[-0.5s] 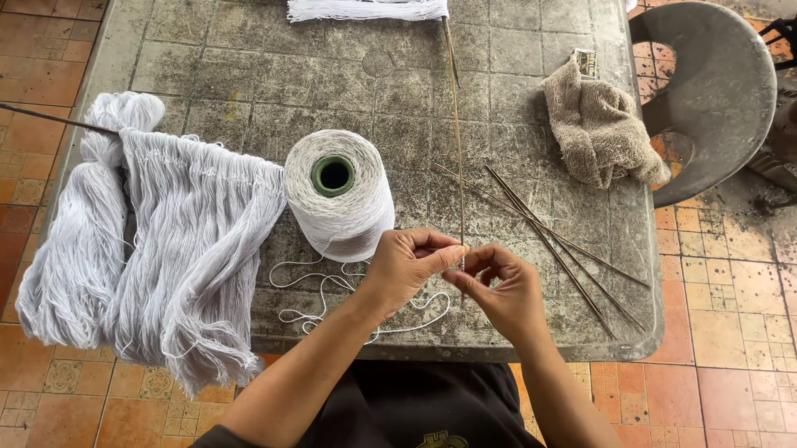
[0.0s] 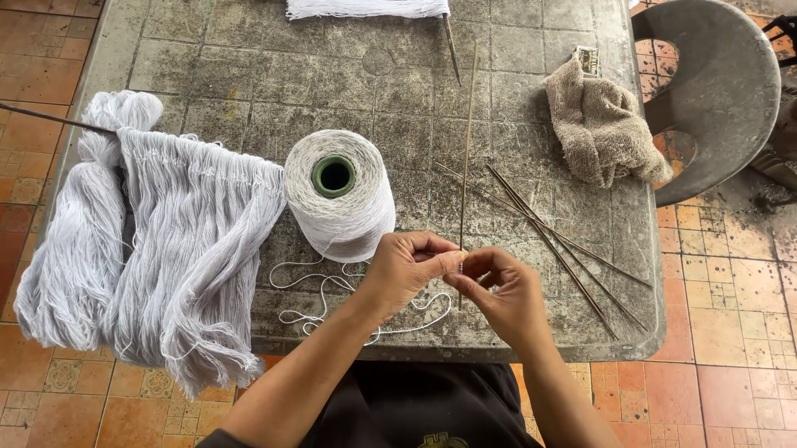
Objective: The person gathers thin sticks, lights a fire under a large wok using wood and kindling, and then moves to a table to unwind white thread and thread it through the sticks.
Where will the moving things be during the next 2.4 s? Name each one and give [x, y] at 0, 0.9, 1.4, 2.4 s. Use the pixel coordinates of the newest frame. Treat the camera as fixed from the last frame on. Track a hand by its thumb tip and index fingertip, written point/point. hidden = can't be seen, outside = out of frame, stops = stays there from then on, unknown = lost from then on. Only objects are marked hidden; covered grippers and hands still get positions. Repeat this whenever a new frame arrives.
thin wooden stick: [466, 177] [435, 170] [584, 138] [462, 161]
loose white thread strand: [417, 327] [419, 326] [402, 267] [446, 306]
left hand: [464, 255]/[463, 245] [460, 260]/[465, 257] [347, 304]/[361, 278] [436, 282]/[453, 232]
right hand: [447, 280]/[458, 272] [461, 270]/[473, 251] [570, 226]/[584, 217] [492, 265]/[502, 246]

